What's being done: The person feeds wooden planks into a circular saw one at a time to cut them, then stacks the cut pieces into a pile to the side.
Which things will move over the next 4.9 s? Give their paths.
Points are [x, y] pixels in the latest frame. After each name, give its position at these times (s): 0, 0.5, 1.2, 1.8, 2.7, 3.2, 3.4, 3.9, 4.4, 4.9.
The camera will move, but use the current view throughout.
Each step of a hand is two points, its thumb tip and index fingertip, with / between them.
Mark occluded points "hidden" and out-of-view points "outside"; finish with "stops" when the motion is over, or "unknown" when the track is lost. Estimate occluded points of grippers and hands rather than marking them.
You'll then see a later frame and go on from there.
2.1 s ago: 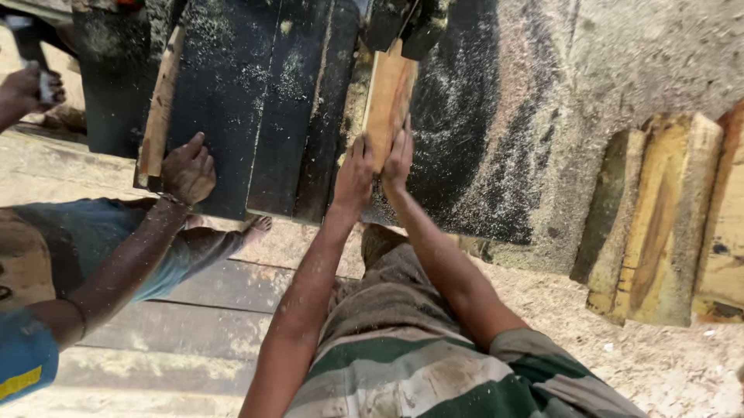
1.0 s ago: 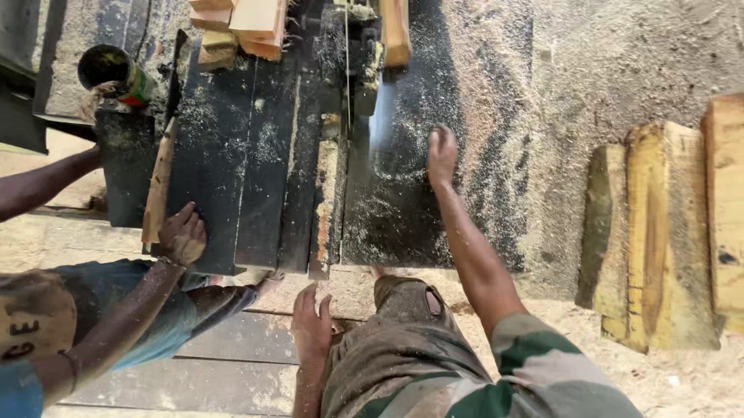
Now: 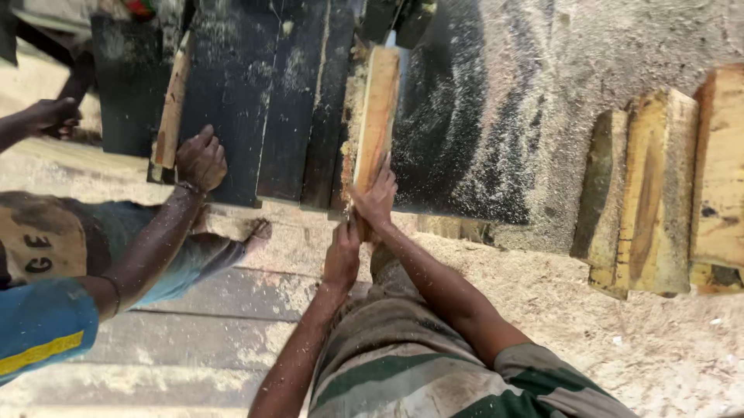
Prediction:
orange-brown plank with bark side: [375, 130] [379, 107] [375, 69] outside [432, 142] [379, 145] [381, 124] [385, 58] outside [428, 137]
left hand: [351, 238]/[350, 216] [359, 169]/[358, 143] [354, 169]/[347, 157] [339, 239]/[330, 228] [360, 285]/[352, 274] [364, 231]/[371, 239] [367, 197]/[371, 208] [362, 260]/[358, 257] [316, 288]/[309, 285] [364, 257]/[361, 253]
right hand: [347, 180]/[394, 147] [363, 115]/[399, 91] [399, 35]/[391, 29] [445, 140]/[454, 117] [389, 205]/[444, 187] [374, 192]/[393, 176] [384, 155]/[398, 140] [405, 31]/[405, 22] [436, 139]/[447, 122] [391, 184]/[442, 155]

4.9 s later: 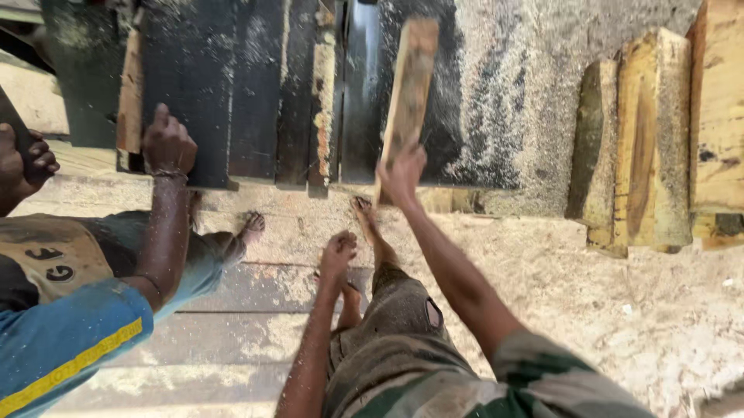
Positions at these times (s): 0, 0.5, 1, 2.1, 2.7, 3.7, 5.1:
orange-brown plank with bark side: [407, 104] [346, 121] [341, 52] outside hidden hidden hidden
narrow yellow wooden plank: hidden hidden hidden outside [506, 180] [357, 124] [359, 36]
left hand: [350, 235]/[348, 232] [341, 209]/[335, 221] [357, 138]/[333, 105] [427, 226]/[423, 197] [469, 271]/[452, 217] [350, 210]/[351, 206] [365, 57]/[355, 76]
right hand: [372, 157]/[422, 121] [321, 143]/[346, 129] [340, 57]/[354, 50] [699, 121]/outside [479, 228]/[469, 212] [331, 196]/[382, 157] [365, 8]/outside

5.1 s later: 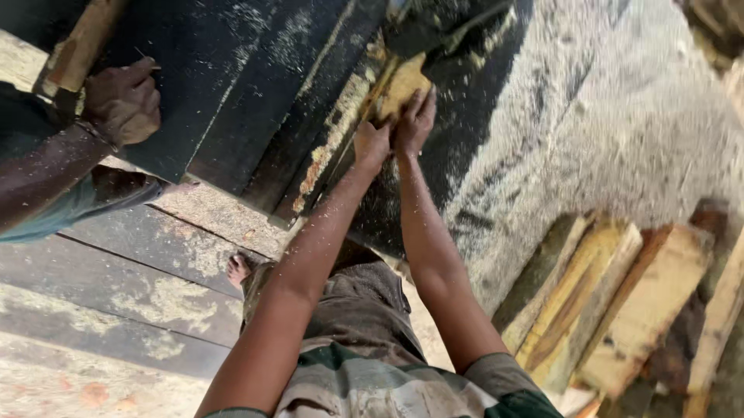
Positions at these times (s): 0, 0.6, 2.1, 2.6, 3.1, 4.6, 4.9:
narrow yellow wooden plank: [401, 86] outside [410, 149] [444, 165] [561, 221] stops
wide yellow slab with brown streak: [578, 302] [578, 302] [578, 302] [578, 302] [545, 305] [355, 271] [347, 213]
left hand: [397, 113]/[377, 118] [301, 245]/[291, 238] [321, 194]/[335, 162] [334, 149]/[341, 113] [295, 265]/[297, 243] [289, 308]/[284, 291] [284, 261]/[283, 260]
right hand: [425, 75]/[438, 66] [407, 121]/[427, 97] [385, 178]/[397, 154] [512, 288]/[565, 305] [506, 356]/[561, 364] [327, 303]/[350, 284] [331, 240]/[357, 227]

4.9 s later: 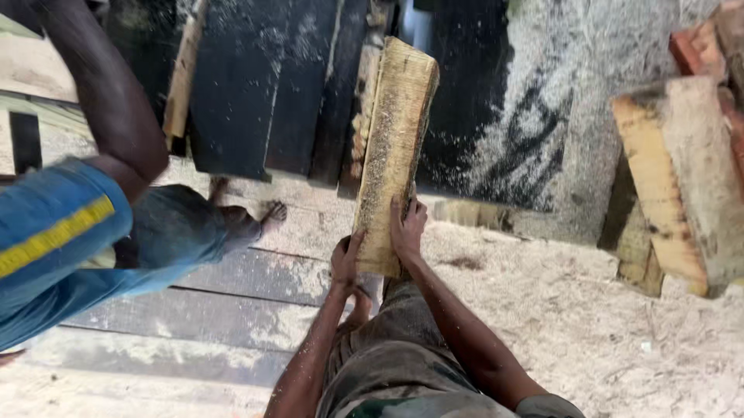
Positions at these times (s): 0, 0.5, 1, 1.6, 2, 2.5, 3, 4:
narrow yellow wooden plank: [580, 30] [580, 30] [580, 30] [580, 30] [582, 64] [403, 159] [387, 98] [395, 52]
wide yellow slab with brown streak: [393, 157] [402, 110] [393, 76] outside outside outside outside [529, 43]
left hand: [361, 234]/[362, 240] [372, 171]/[357, 173] [365, 204]/[363, 170] [380, 60]/[386, 49] [412, 162]/[400, 143] [360, 276]/[365, 244] [363, 206]/[366, 180] [372, 145]/[357, 126]
right hand: [395, 202]/[417, 189] [409, 142]/[430, 134] [409, 162]/[417, 148] [459, 44]/[476, 18] [550, 99]/[588, 79] [376, 180]/[423, 160] [363, 97]/[411, 71] [498, 82]/[545, 64]

